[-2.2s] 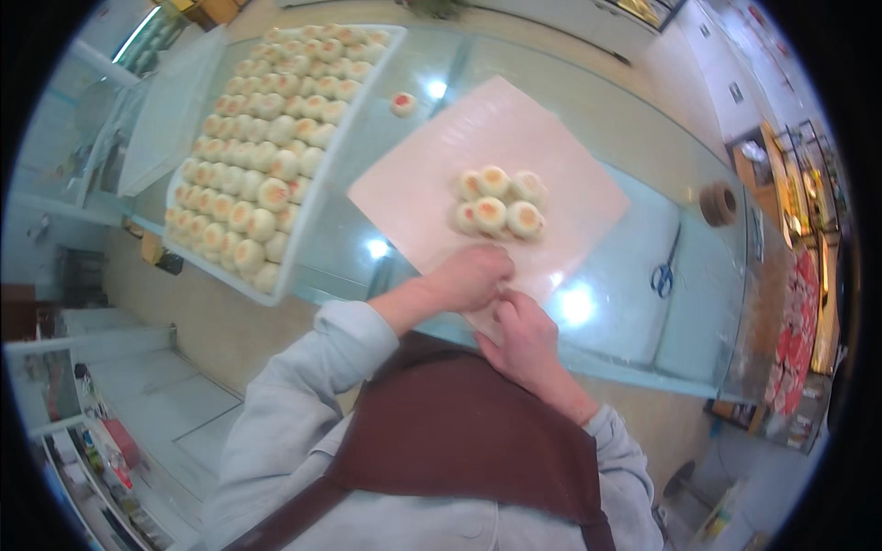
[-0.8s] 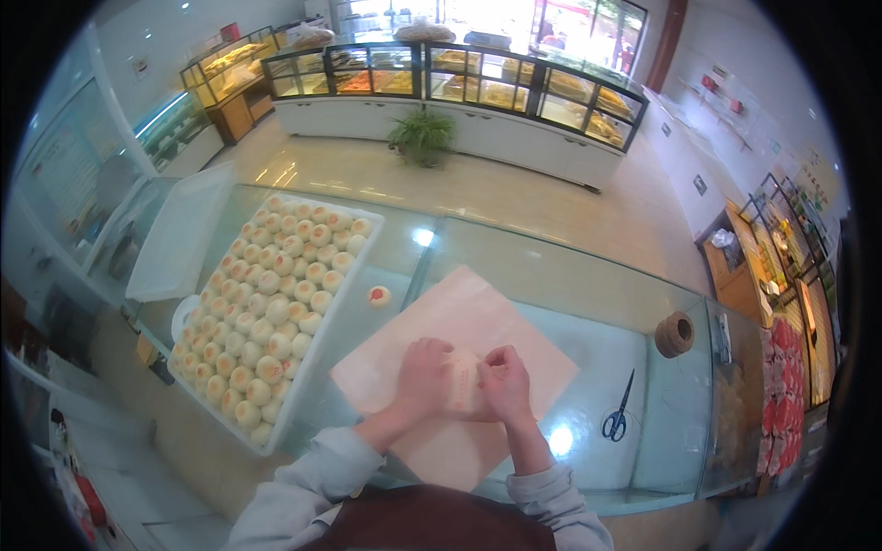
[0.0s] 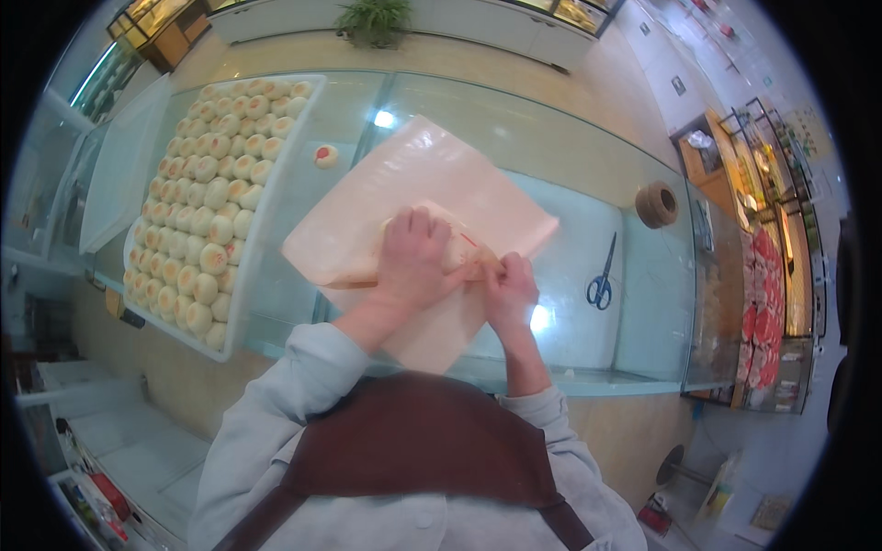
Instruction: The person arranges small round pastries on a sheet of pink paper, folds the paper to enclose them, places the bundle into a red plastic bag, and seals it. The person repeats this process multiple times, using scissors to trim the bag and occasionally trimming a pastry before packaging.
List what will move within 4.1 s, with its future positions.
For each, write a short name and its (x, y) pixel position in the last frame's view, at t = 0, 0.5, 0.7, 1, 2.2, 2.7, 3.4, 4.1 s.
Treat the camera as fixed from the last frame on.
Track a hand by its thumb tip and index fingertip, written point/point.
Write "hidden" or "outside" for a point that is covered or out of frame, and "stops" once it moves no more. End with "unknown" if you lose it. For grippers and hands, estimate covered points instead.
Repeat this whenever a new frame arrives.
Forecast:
printed pink paper wrapper with pastries: (436, 241) (431, 236) (434, 236) (431, 232) (414, 238) stops
left hand: (464, 264)/(446, 233) (456, 247)/(439, 231) (445, 237)/(432, 228) (422, 236)/(417, 228) (361, 244)/(372, 240) (404, 252)/(409, 223) (404, 276)/(412, 230) (443, 205)/(454, 161)
right hand: (487, 264)/(499, 265) (458, 273)/(457, 243) (451, 282)/(442, 245) (420, 287)/(429, 220) (390, 271)/(406, 221) (401, 264)/(407, 240) (412, 284)/(419, 244) (419, 245)/(418, 215)

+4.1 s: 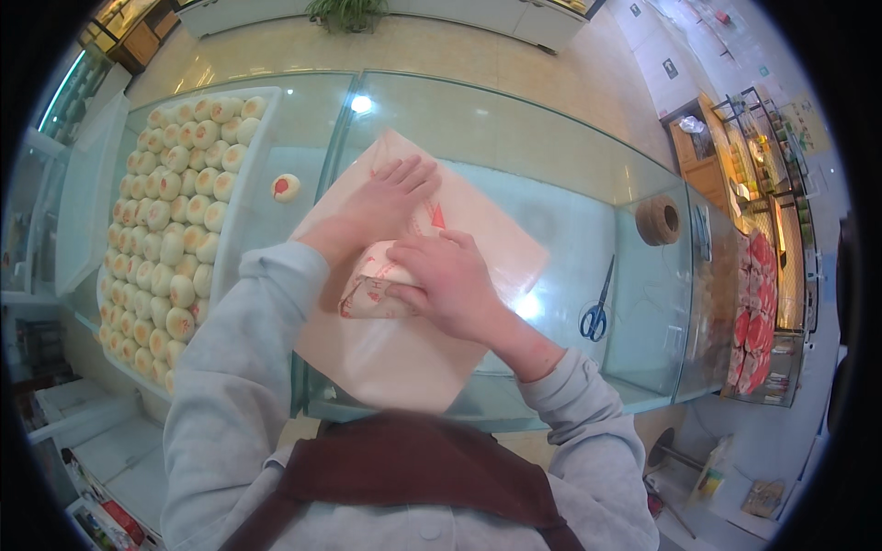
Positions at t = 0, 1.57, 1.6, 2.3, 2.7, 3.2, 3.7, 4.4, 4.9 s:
printed pink paper wrapper with pastries: (393, 273) (383, 161) (383, 161) (414, 219) (420, 279) (402, 292) (403, 298) (419, 306) (415, 304)
red printed label sheet: (437, 215) (394, 181) (395, 179) (431, 219) (426, 299) (408, 308) (410, 312) (424, 321) (418, 318)
thin brown twine strand: hidden hidden hidden hidden (589, 319) (589, 329) (463, 356) (424, 323) (442, 333)
left hand: (423, 228)/(435, 176) (360, 177)/(368, 182) (365, 199)/(374, 201) (414, 231)/(411, 213) (402, 299)/(405, 279) (389, 303)/(390, 290) (393, 309)/(393, 296) (409, 311)/(405, 293) (402, 309)/(398, 291)
right hand: (397, 293)/(395, 257) (429, 206)/(408, 165) (429, 203)/(406, 165) (438, 251)/(422, 202) (485, 326)/(497, 293) (583, 327)/(589, 324) (459, 362)/(458, 347) (431, 327)/(433, 324) (508, 301)/(509, 292)

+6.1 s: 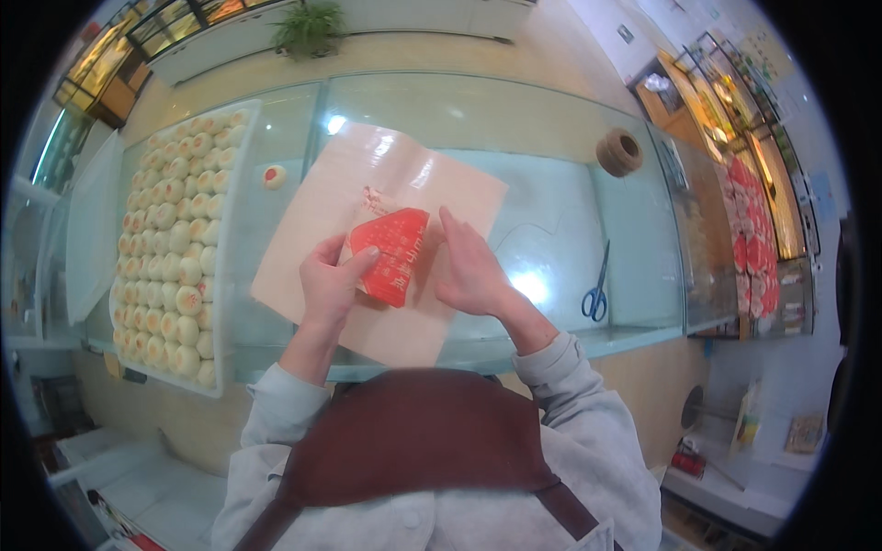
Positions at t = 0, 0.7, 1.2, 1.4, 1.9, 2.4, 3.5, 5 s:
printed pink paper wrapper with pastries: (375, 248) (405, 274) (400, 274) (399, 273) (407, 267) (410, 267) (403, 296) (402, 270)
red printed label sheet: (389, 253) (422, 287) (402, 287) (401, 286) (410, 277) (411, 273) (406, 299) (419, 282)
thin brown twine strand: (397, 251) (398, 256) (400, 257) (392, 256) (405, 260) (408, 270) (386, 271) (426, 253)
left hand: (370, 248)/(358, 234) (417, 280)/(404, 248) (401, 267)/(391, 255) (400, 265)/(391, 257) (396, 264)/(393, 254) (400, 265)/(389, 254) (407, 277)/(392, 268) (404, 273)/(406, 269)
right hand: (436, 268)/(440, 220) (391, 225)/(402, 226) (401, 249)/(403, 254) (391, 252)/(393, 257) (417, 264)/(408, 252) (421, 301)/(409, 274) (396, 268)/(392, 264) (596, 294)/(608, 289)

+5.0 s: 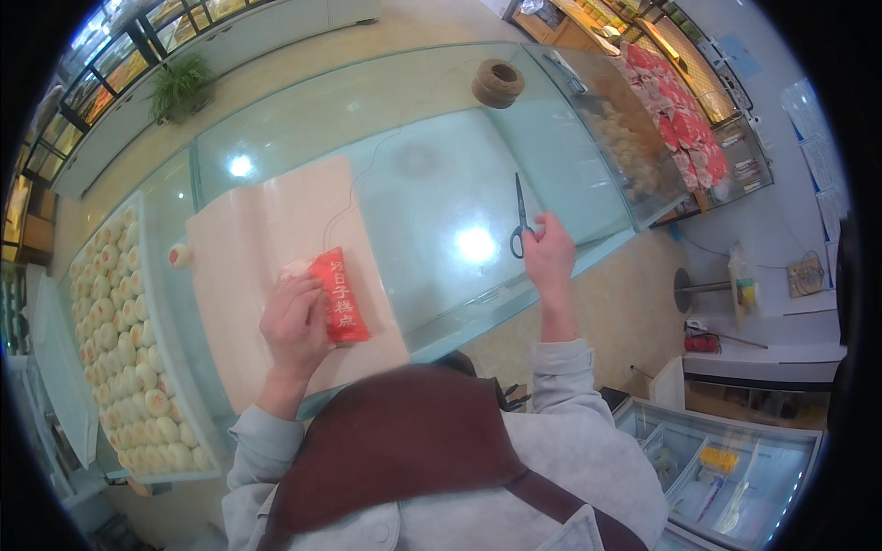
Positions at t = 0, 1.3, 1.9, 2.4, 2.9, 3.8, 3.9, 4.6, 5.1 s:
printed pink paper wrapper with pastries: (314, 292) (337, 304) (334, 307) (320, 311) (327, 305) (319, 304) (317, 304) (318, 299) (321, 311)
red printed label sheet: (335, 296) (343, 291) (330, 286) (320, 307) (327, 284) (315, 287) (311, 285) (313, 283) (319, 283)
blue-handled scissors: (524, 227) (397, 226) stops
thin brown twine strand: (324, 269) hidden hidden hidden hidden (315, 301) (316, 298) (321, 301) (322, 310)
left hand: (318, 294)/(317, 290) (329, 279)/(319, 284) (320, 282)/(325, 287) (321, 300)/(315, 298) (308, 288)/(316, 296) (303, 302)/(300, 301) (308, 302)/(306, 302) (313, 312)/(315, 306) (306, 306)/(315, 305)
right hand: (525, 230)/(536, 220) (401, 243)/(406, 224) (336, 293)/(340, 287) (307, 278)/(317, 274) (320, 308)/(328, 302) (324, 300)/(316, 286) (323, 295)/(314, 269) (328, 303)/(327, 298) (331, 314)/(332, 313)

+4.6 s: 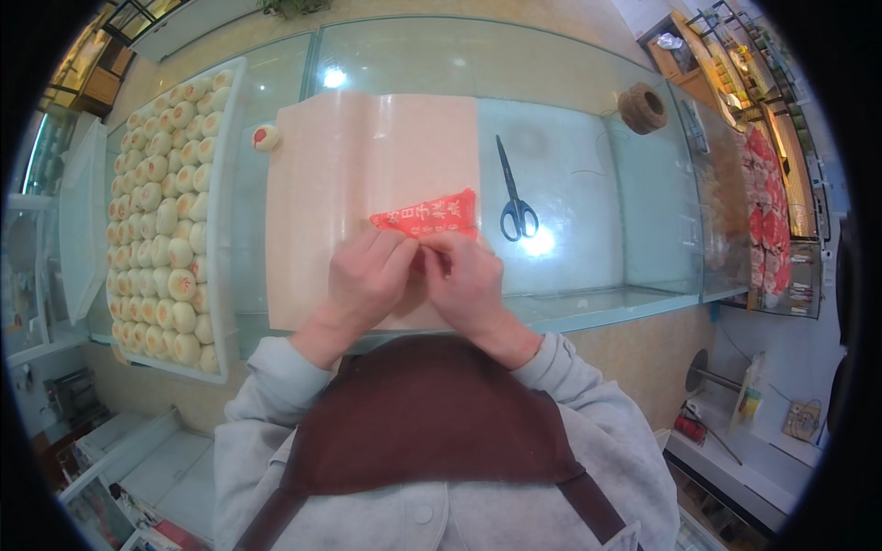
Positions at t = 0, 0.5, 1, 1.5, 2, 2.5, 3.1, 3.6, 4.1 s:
printed pink paper wrapper with pastries: (425, 241) (419, 254) (414, 254) (402, 251) (639, 258) (672, 243) (675, 256) stops
stack of pink paper sheets: (373, 207) (373, 207) (373, 207) (373, 207) (374, 207) (422, 188) (417, 187) (415, 173) (415, 173)
red printed label sheet: (429, 223) (431, 225) (417, 243) (411, 248) (655, 264) (681, 248) (686, 258) stops
round pastry with red patch: (265, 136) (265, 136) (265, 136) (265, 136) (265, 136) (265, 136) (265, 136) (269, 134) (258, 277)
left hand: (404, 250)/(409, 245) (395, 240)/(405, 243) (353, 227)/(353, 215) (357, 246)/(361, 213) (397, 269)/(379, 230) (448, 266)/(434, 212) (396, 284)/(377, 240) (308, 356)/(296, 343) (257, 297)/(281, 276)
right hand: (426, 248)/(428, 242) (423, 260)/(427, 260) (425, 272)/(430, 230) (402, 277)/(412, 212) (625, 270)/(656, 249) (658, 248)/(688, 229) (500, 255)/(503, 212) (280, 143)/(278, 121) (276, 282)/(261, 249)

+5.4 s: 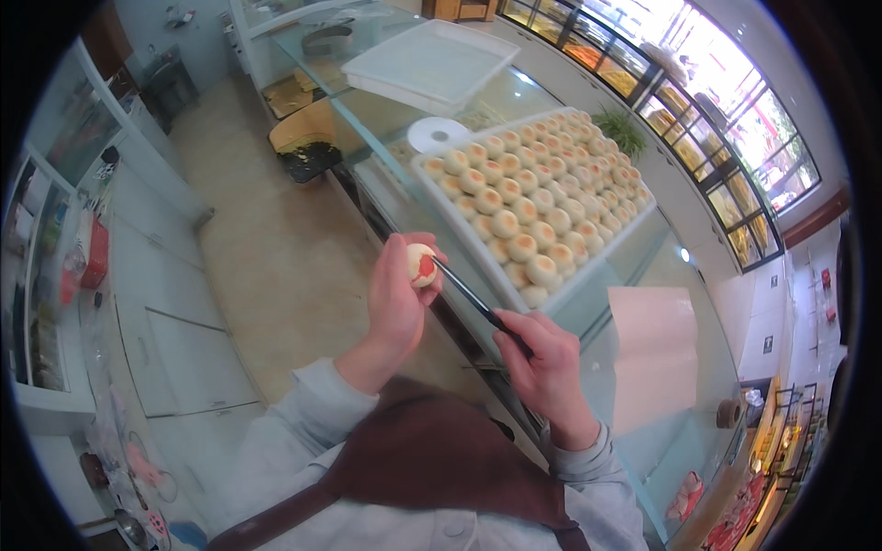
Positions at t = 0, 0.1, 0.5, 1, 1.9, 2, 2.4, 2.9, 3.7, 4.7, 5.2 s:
blue-handled scissors: (489, 314) (453, 288) (407, 168) (419, 103) (405, 70) (399, 66) (407, 75) (413, 85) (405, 79) hidden hidden
round pastry with red patch: (419, 264) (379, 230) (351, 134) (398, 77) (397, 56) (399, 57) (396, 61) (402, 74) (384, 75) hidden hidden
left hand: (389, 235)/(427, 237) (347, 208)/(383, 205) (328, 120)/(348, 117) (390, 63)/(403, 68) (396, 46)/(407, 51) (397, 45)/(408, 51) (394, 48)/(406, 55) (413, 79)/(414, 80) (390, 82)/(399, 83) (387, 47)/(393, 51) (385, 40)/(392, 48)
right hand: (500, 337)/(497, 317) (465, 308)/(457, 282) (416, 185)/(408, 163) (424, 115)/(425, 99) (397, 80)/(406, 69) (396, 77)/(403, 65) (404, 82)/(410, 75) (411, 86)/(415, 89) (402, 91)/(406, 82) outside outside

